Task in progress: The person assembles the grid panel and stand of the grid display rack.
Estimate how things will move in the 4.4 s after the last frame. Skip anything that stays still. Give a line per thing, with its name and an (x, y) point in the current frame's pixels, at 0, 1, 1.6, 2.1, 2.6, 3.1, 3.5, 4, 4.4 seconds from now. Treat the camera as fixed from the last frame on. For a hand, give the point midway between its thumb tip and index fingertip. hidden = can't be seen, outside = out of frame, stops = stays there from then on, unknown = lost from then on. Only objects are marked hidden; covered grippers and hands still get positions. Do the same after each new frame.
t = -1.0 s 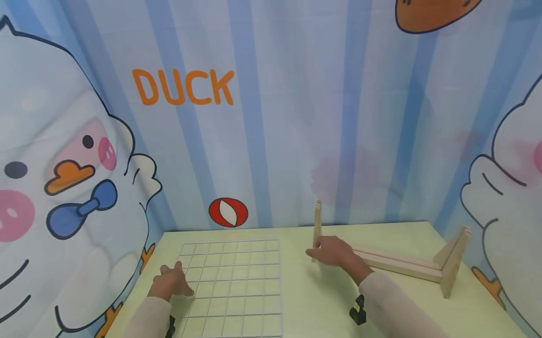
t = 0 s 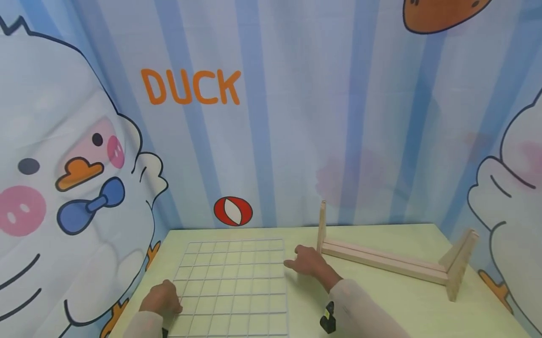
white wire grid panel: (233, 284) (236, 284) (236, 283) (240, 264) (239, 246) (238, 227) (239, 215) (239, 199) (239, 192)
left hand: (180, 289) (185, 290) (185, 283) (189, 264) (189, 246) (190, 228) (191, 217) (190, 205) (190, 202)
right hand: (289, 251) (277, 263) (276, 259) (282, 238) (284, 217) (289, 198) (292, 186) (295, 174) (295, 171)

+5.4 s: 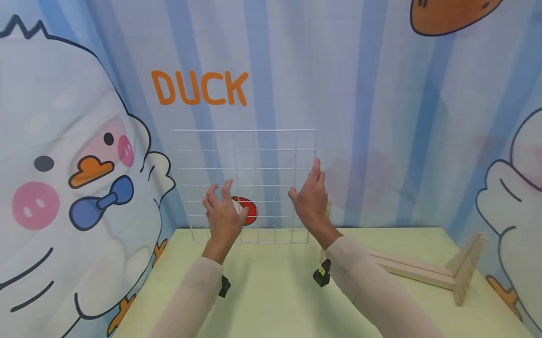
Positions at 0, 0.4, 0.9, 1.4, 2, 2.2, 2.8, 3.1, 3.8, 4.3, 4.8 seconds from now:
white wire grid panel: (247, 191) (246, 191) (243, 194) (237, 193) (229, 195) (227, 196) (228, 198) (229, 199) stops
wooden rack stand: (392, 266) (392, 266) (392, 266) (392, 266) (392, 266) (392, 266) (392, 266) (392, 266) (388, 263) (373, 258) (354, 253)
left hand: (240, 192) (241, 191) (240, 195) (234, 195) (227, 196) (226, 197) (226, 197) (228, 198) (227, 200) (228, 200) (231, 201)
right hand: (301, 172) (300, 173) (298, 174) (313, 178) (363, 193) (383, 198) (440, 228) (452, 239) (457, 237) (440, 227) (412, 219)

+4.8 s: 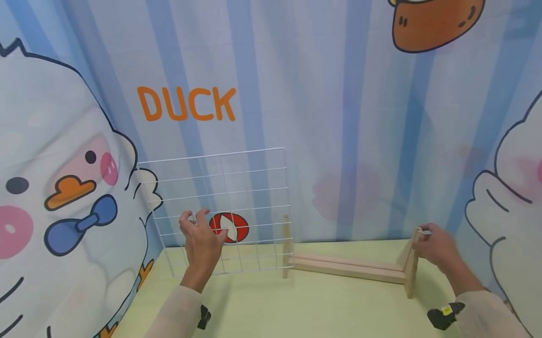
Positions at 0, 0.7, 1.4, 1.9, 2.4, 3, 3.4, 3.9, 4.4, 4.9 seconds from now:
white wire grid panel: (221, 217) (233, 216) (253, 186) (280, 166) (294, 158) (302, 157) (303, 161) stops
wooden rack stand: (347, 268) (318, 265) (310, 262) (305, 261) stops
left hand: (220, 216) (228, 216) (248, 192) (271, 173) (283, 165) (293, 165) stops
right hand: (405, 230) (371, 224) (362, 222) (355, 220) stops

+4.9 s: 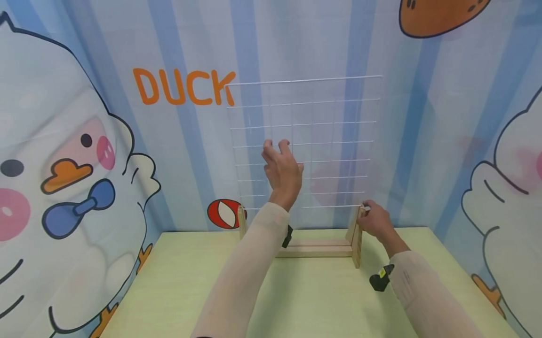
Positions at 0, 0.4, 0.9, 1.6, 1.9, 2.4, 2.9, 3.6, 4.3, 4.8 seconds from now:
white wire grid panel: (304, 150) (306, 151) (301, 159) (302, 168) (303, 169) (304, 169) (303, 171) (304, 171) (304, 173) (305, 179)
left hand: (292, 155) (293, 156) (291, 164) (291, 172) (291, 172) (292, 173) (292, 173) (256, 153) (246, 154) (247, 160)
right hand: (353, 208) (352, 208) (352, 209) (352, 209) (352, 203) (353, 158) (354, 154) (355, 153) (353, 153) (354, 161)

